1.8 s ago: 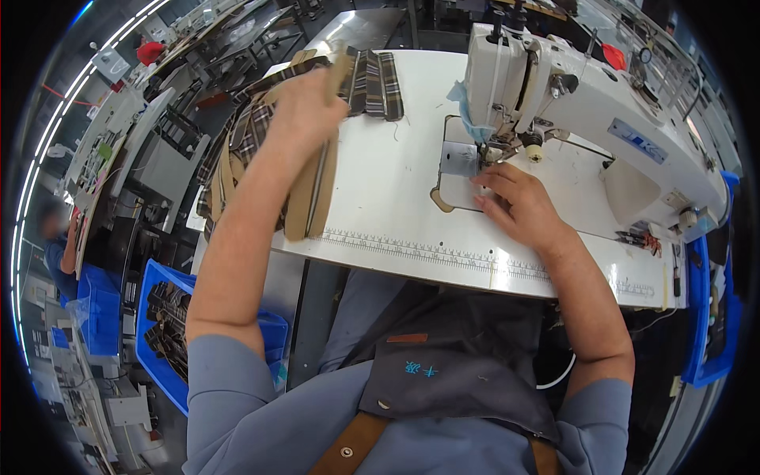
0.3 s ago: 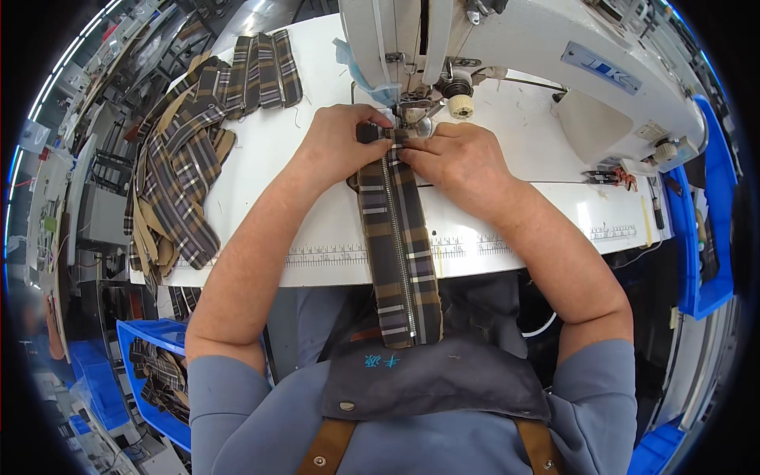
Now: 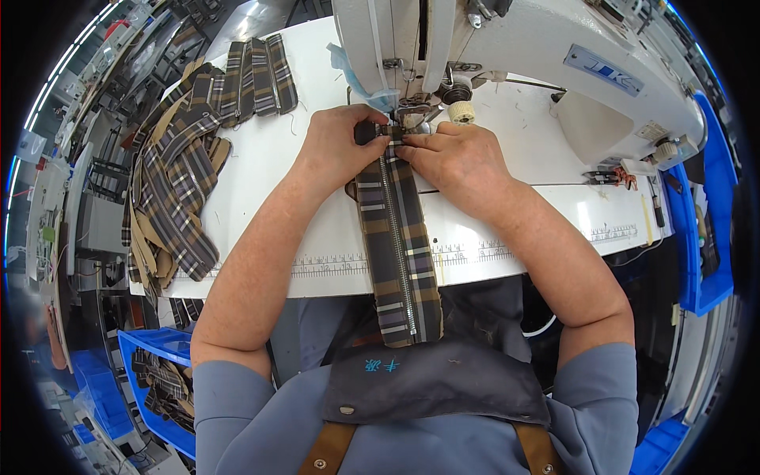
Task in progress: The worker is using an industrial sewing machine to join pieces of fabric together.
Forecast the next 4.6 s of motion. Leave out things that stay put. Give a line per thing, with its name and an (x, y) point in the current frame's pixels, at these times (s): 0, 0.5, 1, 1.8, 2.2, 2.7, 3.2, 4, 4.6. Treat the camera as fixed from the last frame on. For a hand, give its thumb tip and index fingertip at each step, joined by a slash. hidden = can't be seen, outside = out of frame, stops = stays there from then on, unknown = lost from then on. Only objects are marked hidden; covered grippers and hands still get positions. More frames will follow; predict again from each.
plaid zipper strip: (397, 232) (391, 226) (386, 175) (364, 105) (345, 79) (204, 154) (338, 188) (388, 230) (401, 232)
left hand: (384, 144)/(378, 126) (391, 172)/(394, 151) (387, 176)/(393, 153) (382, 154)/(388, 135) (363, 134)/(368, 124) (165, 180)/(181, 183) (293, 115)/(264, 108) (358, 164)/(383, 149) (365, 182)/(389, 145)
right hand: (422, 164)/(407, 152) (410, 182)/(414, 151) (407, 182)/(413, 148) (405, 180)/(411, 149) (407, 176)/(412, 153) (411, 166)/(412, 149) (414, 174)/(399, 115) (417, 172)/(403, 154) (421, 164)/(407, 149)

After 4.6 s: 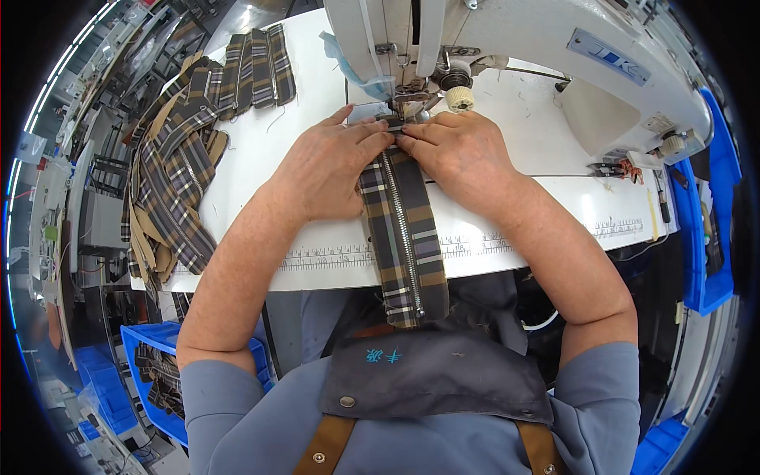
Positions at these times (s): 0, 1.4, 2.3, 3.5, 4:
plaid zipper strip: (401, 223) (375, 130) (344, 60) (257, 69) (257, 69)
plaid zipper strip: hidden hidden hidden (179, 86) (287, 181)
left hand: (363, 173)/(388, 135) (391, 186)/(396, 152) (369, 127)/(379, 111) (187, 77)/(179, 49) (246, 81)/(243, 58)
right hand: (421, 154)/(407, 139) (410, 169)/(410, 138) (415, 160)/(414, 136) (419, 156)/(413, 129) (411, 161)/(404, 130)

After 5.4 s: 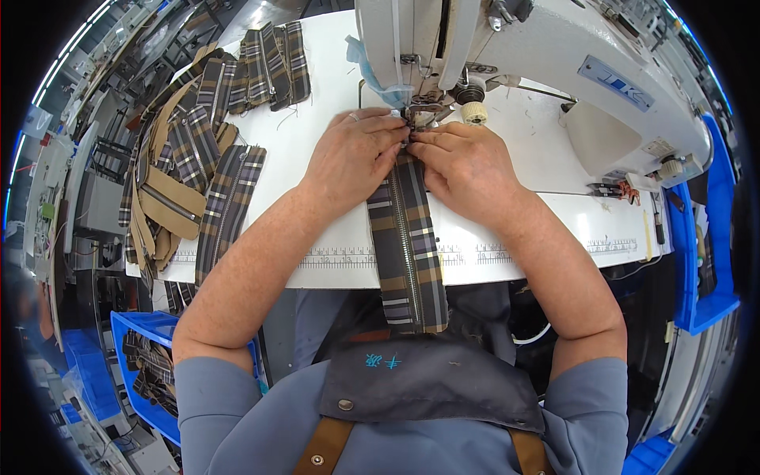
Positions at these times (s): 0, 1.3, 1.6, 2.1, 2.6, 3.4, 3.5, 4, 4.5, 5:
plaid zipper strip: (404, 226) (385, 117) (365, 89) (353, 78) (230, 247) (391, 232) (392, 232) (392, 229) (391, 230) (395, 211)
left hand: (393, 147)/(401, 130) (398, 160)/(401, 133) (393, 142)/(396, 121) (355, 120)/(362, 121) (196, 91)/(203, 91) (392, 169)/(401, 148) (392, 166)/(397, 142) (394, 159)/(399, 137) (395, 160)/(400, 137) (398, 162)/(404, 133)
right hand: (426, 165)/(417, 148) (417, 177)/(422, 149) (418, 174)/(421, 149) (419, 169)/(419, 146) (418, 166)/(413, 133) (429, 172)/(416, 159) (426, 170)/(415, 156) (426, 168)/(420, 149) stops

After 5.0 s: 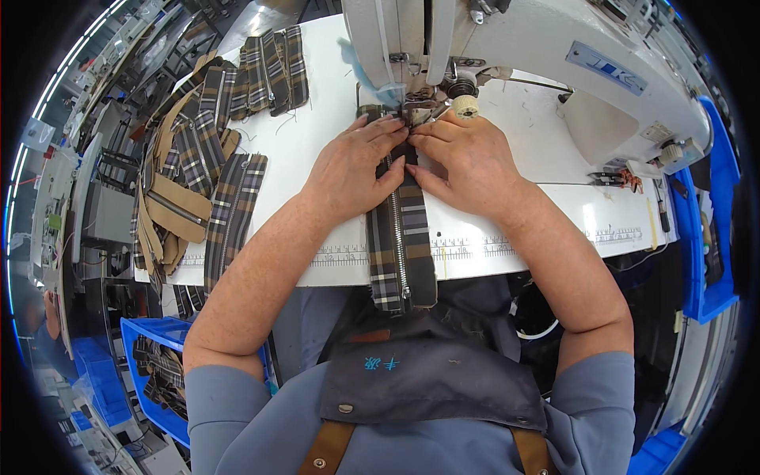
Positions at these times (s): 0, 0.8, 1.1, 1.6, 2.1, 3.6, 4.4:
plaid zipper strip: (395, 208) (380, 121) (365, 95) (354, 63) (282, 69) stops
plaid zipper strip: (234, 214) (234, 214) (234, 214) (234, 214) (234, 214) (377, 232) (398, 231)
left hand: (397, 160)/(401, 131) (397, 155)/(398, 131) (401, 152)/(399, 130) (383, 129)/(388, 115) (267, 110)/(264, 90) (404, 149)/(390, 128) (390, 147)/(392, 122)
right hand: (416, 171)/(420, 145) (415, 169)/(420, 145) (416, 167)/(420, 143) (421, 163)/(422, 141) (423, 161)/(421, 140) (405, 151)/(409, 146) (428, 172)/(416, 161)

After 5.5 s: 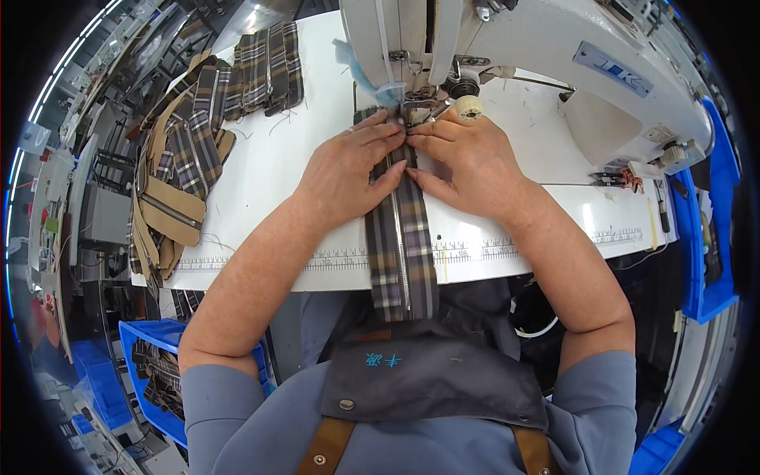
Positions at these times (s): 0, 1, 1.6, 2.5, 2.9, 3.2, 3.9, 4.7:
plaid zipper strip: (397, 214) (376, 119) (345, 70) (292, 150) (313, 269) (362, 267) (398, 235) (393, 207)
left hand: (396, 166)/(398, 139) (396, 162)/(397, 135) (378, 124)/(383, 114) (276, 215)/(273, 178) (233, 241)/(239, 239) (336, 178)/(345, 172) (375, 160)/(389, 153) (406, 203)/(400, 153)
right hand: (418, 172)/(418, 144) (417, 172)/(418, 144) (417, 166)/(419, 145) (418, 157)/(415, 143) (421, 155)/(414, 147) (419, 167)/(410, 155) (422, 169)/(421, 152) (414, 175)/(418, 144)

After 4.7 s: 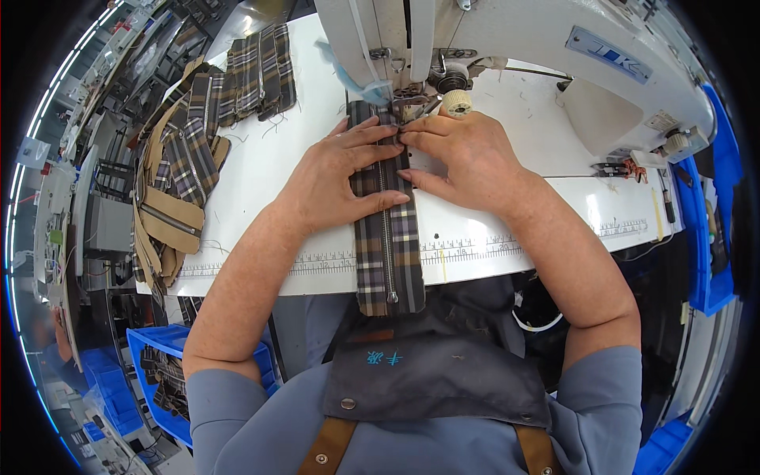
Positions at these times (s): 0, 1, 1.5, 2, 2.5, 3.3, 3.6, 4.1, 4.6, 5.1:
plaid zipper strip: (385, 208) (368, 111) (355, 77) (277, 38) (265, 76) stops
plaid zipper strip: (189, 166) (189, 166) (189, 166) (189, 166) (200, 163) (181, 232) (381, 228) (397, 232) (399, 226) (396, 200)
left hand: (403, 202)/(395, 151) (391, 175)/(394, 145) (371, 124)/(389, 108) (282, 90)/(286, 84) (200, 146)/(169, 145) (159, 154)/(151, 157) (373, 180)/(356, 170) (385, 174)/(389, 137) (385, 159)/(391, 130) (387, 165)/(396, 132)
right hand: (410, 173)/(413, 141) (412, 168)/(414, 141) (420, 161)/(417, 141) (420, 159)/(414, 138) (423, 156)/(412, 136) (423, 158)/(411, 131) (414, 172)/(399, 139) (422, 161)/(405, 148) (420, 154)/(410, 140) (409, 168)/(414, 142)

